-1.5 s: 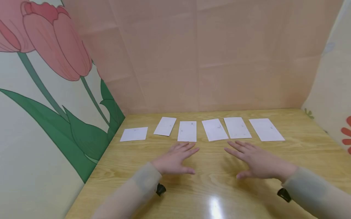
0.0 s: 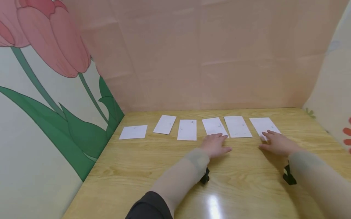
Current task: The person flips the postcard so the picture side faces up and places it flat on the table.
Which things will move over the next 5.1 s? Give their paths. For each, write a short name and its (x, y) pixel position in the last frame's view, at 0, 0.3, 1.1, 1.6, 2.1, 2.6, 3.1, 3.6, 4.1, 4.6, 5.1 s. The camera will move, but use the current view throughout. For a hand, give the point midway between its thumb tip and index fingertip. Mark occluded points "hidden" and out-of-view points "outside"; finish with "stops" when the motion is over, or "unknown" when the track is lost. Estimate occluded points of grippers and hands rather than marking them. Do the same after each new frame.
white postcard with black calligraphy: (265, 128) (266, 129) (275, 141) (269, 158) (259, 161) (241, 157) (222, 158) (210, 158) (205, 158) stops
left hand: (237, 142) (233, 142) (231, 143) (236, 145) (251, 165) (234, 162) (218, 164) (208, 165) (203, 166) (201, 164) (198, 156)
right hand: (267, 140) (269, 141) (278, 158) (282, 177) (274, 179) (256, 170) (239, 168) (229, 168) (224, 168) (222, 161) (222, 158)

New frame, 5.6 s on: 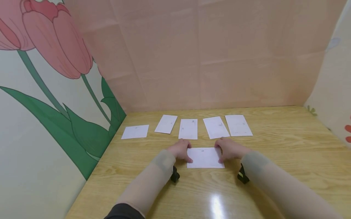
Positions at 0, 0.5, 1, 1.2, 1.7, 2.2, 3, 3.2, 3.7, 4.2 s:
white postcard with black calligraphy: (205, 158) (205, 157) (205, 156) (206, 156) (206, 156) (207, 151) (209, 143) stops
left hand: (198, 155) (198, 154) (198, 154) (198, 154) (198, 151) (197, 145) (197, 143) stops
right hand: (223, 156) (223, 155) (223, 154) (224, 154) (225, 152) (226, 144) (230, 140) (230, 140) (230, 141) (229, 144)

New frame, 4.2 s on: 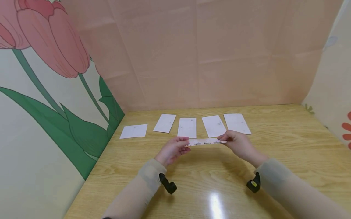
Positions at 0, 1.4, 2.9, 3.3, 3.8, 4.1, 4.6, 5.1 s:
white postcard with black calligraphy: (206, 142) (205, 145) (205, 154) (206, 155) (206, 155) (206, 159) (206, 165) (207, 164)
left hand: (196, 141) (196, 143) (197, 150) (198, 151) (198, 152) (200, 152) (203, 152) (206, 162)
right hand: (228, 143) (225, 141) (223, 151) (224, 153) (222, 153) (219, 159) (217, 172) (213, 173)

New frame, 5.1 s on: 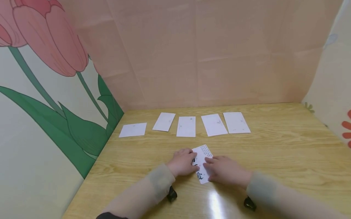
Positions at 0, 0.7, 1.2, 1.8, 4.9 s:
white postcard with black calligraphy: (206, 163) (208, 161) (220, 164) (250, 162) (277, 131)
left hand: (205, 161) (209, 158) (209, 152) (197, 139) unknown
right hand: (213, 172) (211, 176) (225, 177) (255, 175) (280, 138)

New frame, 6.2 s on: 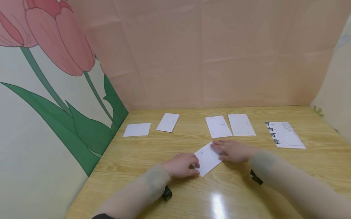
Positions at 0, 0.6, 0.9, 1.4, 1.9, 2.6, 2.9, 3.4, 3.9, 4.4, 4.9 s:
left hand: (205, 171) (205, 167) (204, 161) (202, 162) (202, 163) (203, 164) (202, 164) (202, 160) stops
right hand: (221, 152) (222, 157) (223, 158) (225, 161) (226, 162) (227, 163) (227, 162) stops

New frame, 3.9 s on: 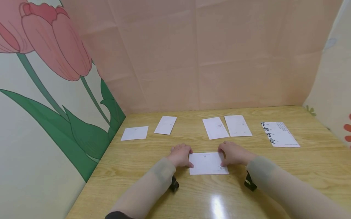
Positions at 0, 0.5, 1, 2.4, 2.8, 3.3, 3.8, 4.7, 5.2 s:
white postcard with small stamp marks: (208, 163) (209, 163) (208, 163) (208, 162) (208, 162) (208, 162) (208, 160) (208, 154) (206, 151)
left hand: (199, 160) (199, 160) (199, 160) (200, 159) (200, 159) (201, 159) (200, 155) (197, 148) (196, 146)
right hand: (226, 160) (226, 160) (226, 160) (225, 159) (225, 159) (226, 159) (225, 156) (227, 148) (228, 147)

